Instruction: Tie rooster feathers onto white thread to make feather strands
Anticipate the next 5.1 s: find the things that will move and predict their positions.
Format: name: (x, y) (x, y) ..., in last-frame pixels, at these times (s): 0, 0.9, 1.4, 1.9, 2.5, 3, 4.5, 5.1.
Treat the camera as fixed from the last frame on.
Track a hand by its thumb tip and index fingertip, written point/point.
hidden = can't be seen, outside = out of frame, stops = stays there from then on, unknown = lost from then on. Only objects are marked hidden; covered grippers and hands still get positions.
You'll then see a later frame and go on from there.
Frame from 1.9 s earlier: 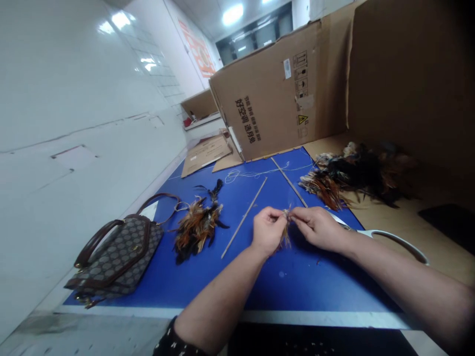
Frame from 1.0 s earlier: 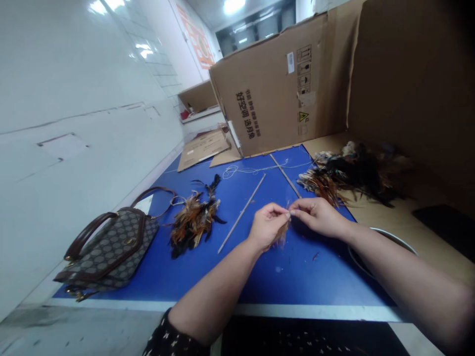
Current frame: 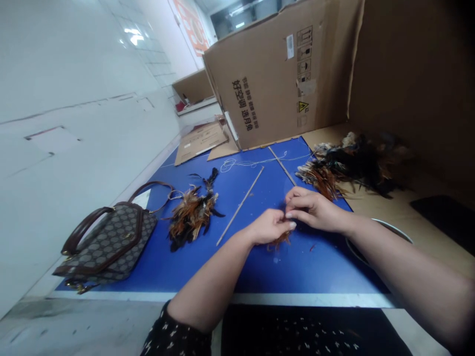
small brown feather bundle: (282, 236) (277, 221) (277, 221) (278, 221) (282, 217) (282, 217) (278, 210) (288, 221)
left hand: (298, 226)/(288, 230) (288, 209)/(285, 212) (289, 208)/(286, 210) (287, 205)/(284, 206) (285, 203)/(287, 202) (286, 202)/(287, 201) (277, 195)/(275, 198) (284, 202)/(281, 205)
right hand: (289, 215)/(288, 218) (291, 204)/(294, 208) (291, 205)/(290, 207) (290, 203)/(287, 203) (288, 205)/(291, 204) (289, 204)/(292, 207) (296, 199)/(298, 200) (297, 206)/(301, 211)

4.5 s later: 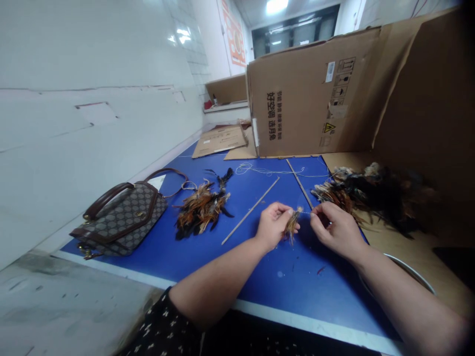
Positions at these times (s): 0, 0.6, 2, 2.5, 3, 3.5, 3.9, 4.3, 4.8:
small brown feather bundle: (292, 223) (302, 237) (293, 241) (292, 236) (290, 232) (296, 231) (300, 227) (300, 228) (298, 223)
left hand: (296, 209)/(291, 211) (302, 217)/(297, 220) (305, 226)/(297, 224) (307, 228)/(293, 226) (301, 222)/(291, 220) (302, 223)/(298, 227) (301, 225)/(302, 227) (301, 222)/(301, 226) (296, 219)/(298, 222)
right hand: (313, 217)/(314, 218) (312, 224)/(315, 230) (304, 226)/(304, 229) (304, 228)/(303, 229) (305, 231)/(304, 233) (306, 221)/(306, 224) (307, 220)/(304, 220) (307, 219)/(306, 223) (311, 214)/(313, 218)

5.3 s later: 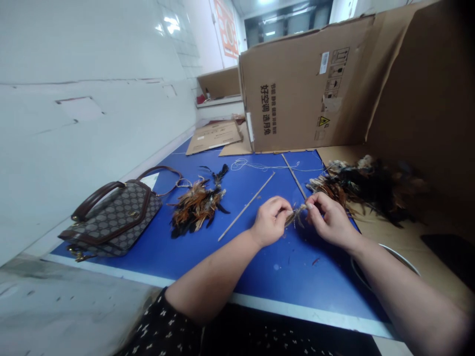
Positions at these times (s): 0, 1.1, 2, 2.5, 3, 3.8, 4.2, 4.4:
thin wooden stick: (246, 207) (246, 207) (246, 207) (251, 201) (257, 205) (314, 178) (324, 162) (319, 165)
left hand: (289, 211)/(292, 215) (299, 218)/(297, 223) (294, 224)/(297, 211) (251, 203)/(247, 203) (260, 204)/(257, 208) (322, 170)/(310, 176) (297, 166)/(297, 166) (284, 169)/(284, 167)
right hand: (307, 206)/(309, 209) (313, 215)/(307, 215) (300, 218)/(297, 222) (300, 219)/(299, 222) (300, 218)/(300, 223) (310, 201)/(305, 199) (323, 194)/(315, 197) (320, 195)/(313, 198)

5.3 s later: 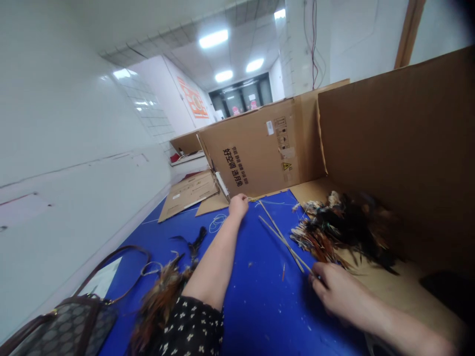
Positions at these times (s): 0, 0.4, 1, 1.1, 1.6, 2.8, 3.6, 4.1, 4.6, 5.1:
thin wooden stick: (286, 244) (277, 233) (272, 230) stops
long white thread: (249, 201) (259, 205) (252, 226) stops
small tuft of pale-tipped feathers: hidden hidden hidden hidden hidden (263, 297) (259, 292) (266, 291) (274, 299) (274, 302)
left hand: (247, 199)/(249, 199) (258, 206)/(260, 204) (278, 234)/(273, 234) (277, 231)/(273, 232) (270, 257)/(266, 249) (260, 287)/(264, 286) (260, 288)/(262, 284) (266, 290)/(268, 282) (272, 295)/(279, 296) (279, 301)/(277, 303)
right hand: (310, 274)/(316, 288) (287, 247)/(289, 247) (309, 258)/(309, 267) (307, 242)/(308, 250) (292, 219)/(292, 217) (288, 345)/(272, 343) (344, 271)/(337, 266) (321, 258)/(324, 262) (285, 301)/(282, 300) (291, 324)/(280, 331)

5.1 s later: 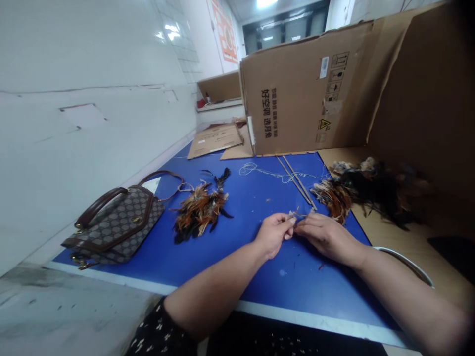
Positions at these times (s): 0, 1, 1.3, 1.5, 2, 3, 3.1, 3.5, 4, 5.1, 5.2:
small tuft of pale-tipped feathers: (292, 221) (297, 224) (299, 231) (297, 226) (292, 219) (299, 227) (297, 227) (291, 223) (301, 225) (301, 233) (301, 233)
left hand: (298, 219)/(292, 223) (302, 222)/(303, 223) (306, 229)/(303, 237) (302, 223)/(300, 229) (294, 213)/(295, 221) (302, 224)/(302, 228) (300, 221)/(301, 226) (294, 216)/(296, 221) (299, 227)/(309, 225) (306, 228)/(307, 233) (306, 229)/(307, 235)
right hand: (303, 235)/(293, 237) (307, 221)/(304, 225) (306, 225)/(301, 225) (309, 218)/(304, 219) (311, 217)/(307, 214) (315, 219)/(305, 215) (317, 222)/(310, 220) (319, 236)/(318, 240) (310, 229)/(305, 229) stops

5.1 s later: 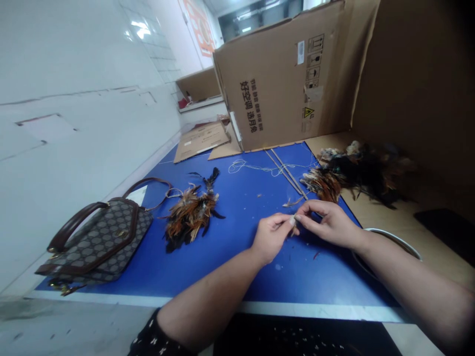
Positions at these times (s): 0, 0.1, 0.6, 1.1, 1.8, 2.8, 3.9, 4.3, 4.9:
small tuft of pale-tipped feathers: (292, 224) (293, 225) (290, 226) (281, 217) (292, 224) (265, 207) (283, 221) (284, 220) (279, 217)
left hand: (296, 219)/(299, 224) (297, 220)/(298, 225) (293, 217)/(292, 220) (284, 209)/(283, 211) (294, 216)/(296, 213) (266, 197)/(269, 201) (288, 212)/(288, 219) (287, 212)/(288, 217) (282, 205)/(283, 208)
right hand: (298, 218)/(299, 222) (298, 218)/(298, 222) (301, 220)/(287, 213) (310, 217)/(318, 221) (295, 217)/(299, 224) (291, 203)/(293, 206) (289, 213)/(281, 209) (289, 209)/(283, 207) (305, 197)/(304, 192)

